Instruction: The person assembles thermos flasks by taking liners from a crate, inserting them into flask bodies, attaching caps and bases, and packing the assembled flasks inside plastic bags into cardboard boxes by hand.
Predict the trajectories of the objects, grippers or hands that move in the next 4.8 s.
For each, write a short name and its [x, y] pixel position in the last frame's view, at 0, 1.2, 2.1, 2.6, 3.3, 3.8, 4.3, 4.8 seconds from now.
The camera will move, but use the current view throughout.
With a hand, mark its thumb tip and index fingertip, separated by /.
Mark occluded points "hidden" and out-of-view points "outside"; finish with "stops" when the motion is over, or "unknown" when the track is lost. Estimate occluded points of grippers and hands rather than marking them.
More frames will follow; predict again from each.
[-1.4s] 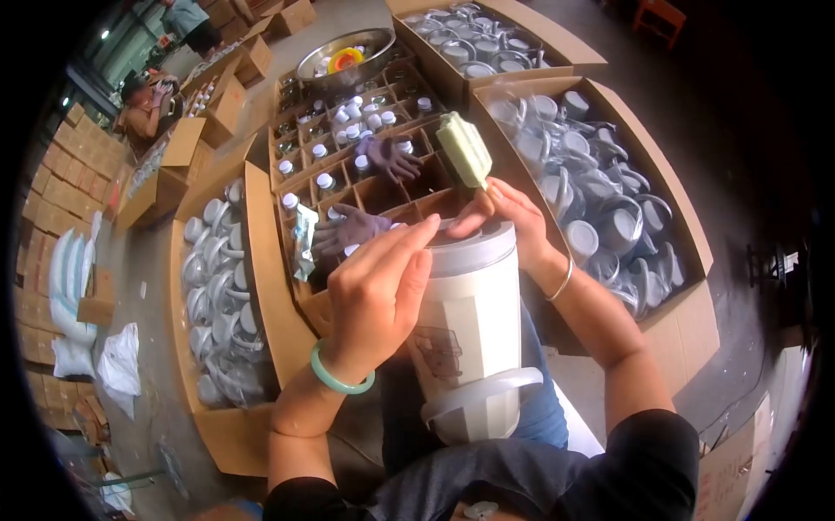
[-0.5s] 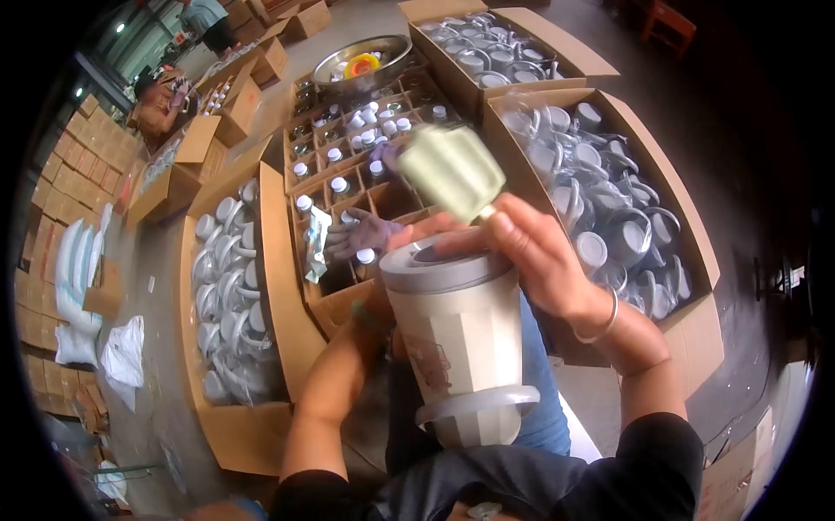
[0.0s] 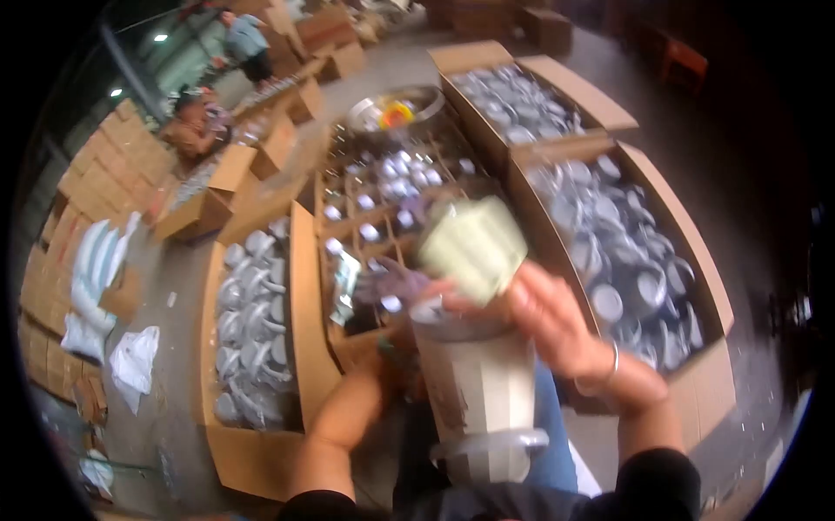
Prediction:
pale green popsicle: [471, 249] [510, 139] [589, 152] [589, 159] [577, 147] [574, 154] [508, 197] [508, 224]
cream thermos flask with grey handle: [478, 393] [493, 390] [480, 382] [484, 376] [493, 395] [486, 385] [477, 385] [485, 391]
grey threaded flask base: [467, 317] [478, 256] [523, 233] [532, 238] [517, 239] [511, 250] [470, 310] [487, 317]
left hand: [437, 266]/[477, 276] [381, 223]/[447, 220] [483, 322]/[497, 297] [470, 352]/[493, 319] [485, 374]/[488, 353] [422, 295]/[433, 300] [400, 302]/[435, 267] [441, 304]/[468, 297]
right hand: [514, 289]/[503, 301] [526, 185]/[513, 199] [590, 193]/[575, 185] [590, 193]/[582, 195] [583, 192]/[569, 180] [580, 199]/[565, 191] [530, 242]/[515, 265] [529, 264]/[514, 275]

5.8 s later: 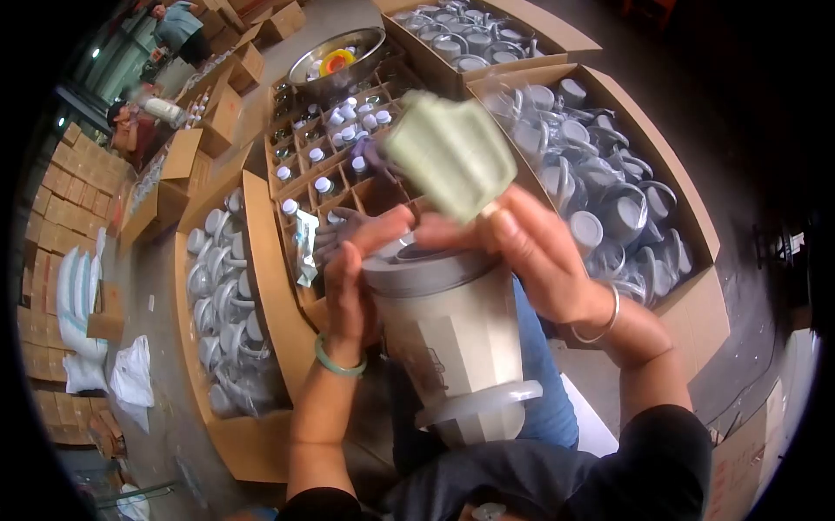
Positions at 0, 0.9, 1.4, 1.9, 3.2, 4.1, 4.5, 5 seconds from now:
pale green popsicle: [450, 156] [613, 294] [650, 514] [657, 512] [652, 498] [472, 118] [490, 132] [377, 167]
cream thermos flask with grey handle: [455, 346] [458, 332] [463, 341] [462, 338] [465, 335] [465, 353] stops
grey threaded flask base: [433, 263] [436, 243] [440, 244] [442, 244] [443, 244] [443, 247] [455, 255] [438, 250]
left hand: [336, 241]/[397, 229] [411, 259]/[391, 235] [441, 266]/[434, 251] [442, 264]/[435, 249] [439, 265]/[428, 248] [336, 241]/[398, 229] [406, 267]/[419, 250] [366, 225]/[425, 211]
right hand: [505, 210]/[481, 223] [608, 258]/[615, 242] [650, 410]/[655, 416] [648, 407]/[657, 428] [633, 383]/[637, 390] [502, 181]/[481, 211] [513, 191]/[495, 221] [435, 199]/[444, 208]

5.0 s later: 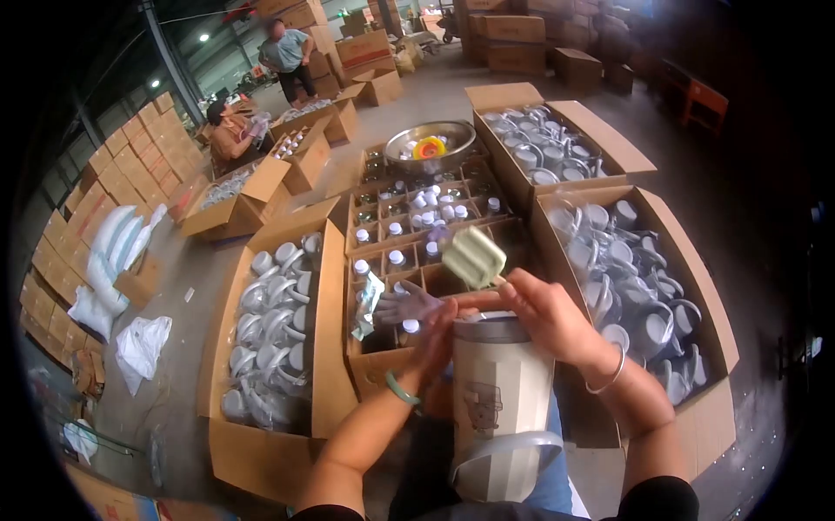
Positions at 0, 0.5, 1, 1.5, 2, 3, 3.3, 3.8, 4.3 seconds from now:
pale green popsicle: [474, 258] [521, 267] [516, 263] [521, 251] [492, 267] [515, 269] [511, 262] [476, 276] [499, 266]
cream thermos flask with grey handle: [502, 406] [501, 414] [495, 410] [495, 411] [491, 412] [490, 415] [487, 409] [482, 416] [487, 410]
grey threaded flask base: [500, 324] [502, 335] [494, 333] [496, 328] [488, 332] [489, 340] [491, 331] [482, 343] [496, 337]
left hand: [456, 295]/[494, 297] [455, 313]/[478, 319] [459, 304]/[489, 297] [447, 276]/[495, 294] [461, 296]/[486, 297] [435, 327]/[464, 345] [448, 321]/[454, 336] [444, 315]/[454, 341] [473, 332]/[476, 341]
right hand: [508, 288]/[510, 297] [533, 296]/[515, 308] [537, 313]/[508, 304] [539, 284]/[515, 289] [515, 301]/[496, 309] [533, 306]/[517, 324] [526, 289]/[520, 312] [503, 312]/[502, 320] [523, 295]/[516, 316]

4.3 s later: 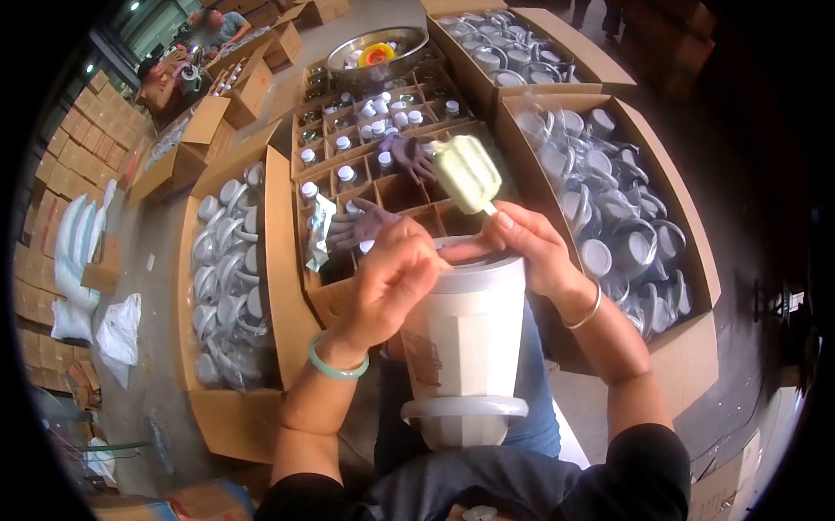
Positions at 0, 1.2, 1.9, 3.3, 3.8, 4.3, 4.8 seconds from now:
pale green popsicle: [466, 173] [478, 172] [657, 226] [667, 296] [652, 287] [640, 299] [551, 260]
cream thermos flask with grey handle: [463, 352] [475, 343] [467, 344] [468, 330] stops
grey threaded flask base: [467, 264] [483, 258] [458, 257] [454, 224] stops
left hand: [436, 269]/[442, 275] [408, 247]/[413, 262] [464, 260]/[432, 257] [230, 331]/[221, 329] [205, 353]/[200, 350] [287, 362]/[266, 346] [288, 368]/[273, 353]
right hand: [501, 211]/[493, 240] [502, 219]/[482, 241] [649, 271]/[630, 286] [636, 311]/[627, 297] [621, 310]/[614, 297] [603, 319]/[598, 298] [506, 300]/[504, 267]

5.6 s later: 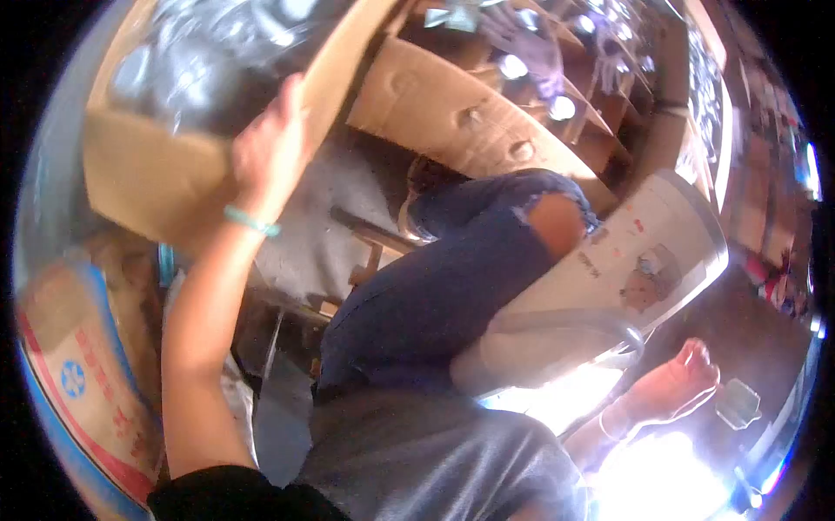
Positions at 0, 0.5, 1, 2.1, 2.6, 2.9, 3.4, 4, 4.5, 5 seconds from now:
pale green popsicle: [737, 404] [760, 265] [742, 301] [736, 289] [640, 476] [626, 513] [643, 491] stops
cream thermos flask with grey handle: [598, 297] [636, 287] [649, 310] [625, 321] [697, 386] stops
grey threaded flask base: [695, 216] [705, 245] [716, 288] [709, 280] [726, 295] stops
clear plastic bag: hidden [547, 154] [547, 154] [692, 50] [730, 115] [771, 130] [801, 185] [753, 134] [758, 158] [693, 171]
left hand: [304, 110]/[297, 76] [302, 112]/[285, 81] [305, 111]/[287, 82] [728, 55]/[721, 43] [772, 157]/[771, 134] unknown
right hand: [703, 371]/[701, 362] [745, 277]/[737, 265] [734, 305]/[725, 298] [734, 316]/[730, 305] [722, 453]/[732, 460] [712, 492]/[717, 498] unknown

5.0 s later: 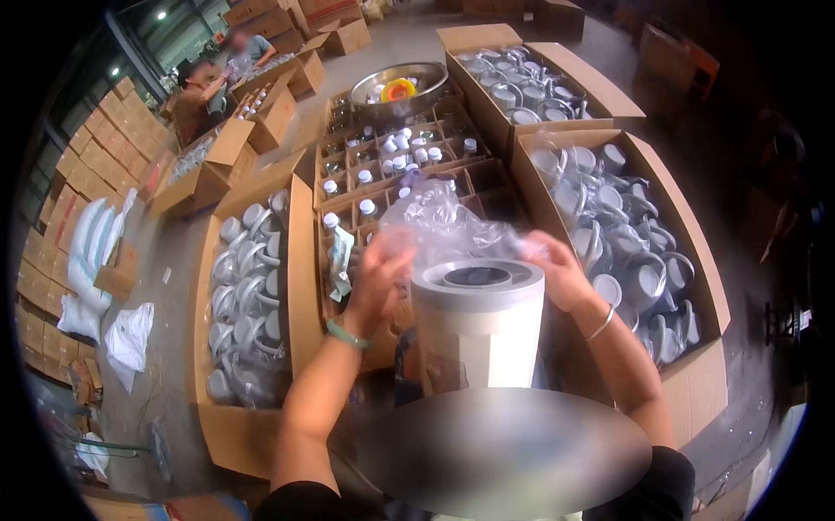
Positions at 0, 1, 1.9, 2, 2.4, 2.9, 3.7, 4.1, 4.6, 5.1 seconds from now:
pale green popsicle: [515, 505] [515, 505] [515, 505] [515, 505] [515, 505] [515, 505] outside outside [520, 352] [336, 314]
cream thermos flask with grey handle: [478, 345] [455, 391] [370, 436] [381, 419] [377, 441] [213, 376] [206, 383] [225, 384] [226, 380] [188, 428]
grey threaded flask base: [478, 280] [428, 302] hidden hidden hidden hidden hidden hidden hidden hidden
clear plastic bag: [450, 228] [461, 356] [440, 396] [444, 404] [385, 433] [219, 380] [198, 382] [219, 383] [218, 377] [184, 434]
left hand: [405, 248]/[409, 236] [439, 511]/[457, 494] [298, 460]/[277, 421] [304, 432]/[285, 394] [404, 453]/[317, 389] [115, 325]/[126, 311] [126, 351]/[124, 358] [157, 372]/[153, 374] [146, 359]/[141, 357] [126, 452]/[125, 456]
right hand: [522, 258]/[521, 257] [462, 480]/[470, 477] [510, 405]/[505, 398] [517, 425]/[521, 404] [376, 489]/[353, 468] [83, 390]/[61, 306] outside outside [538, 427]/[534, 411] [336, 369]/[333, 376]

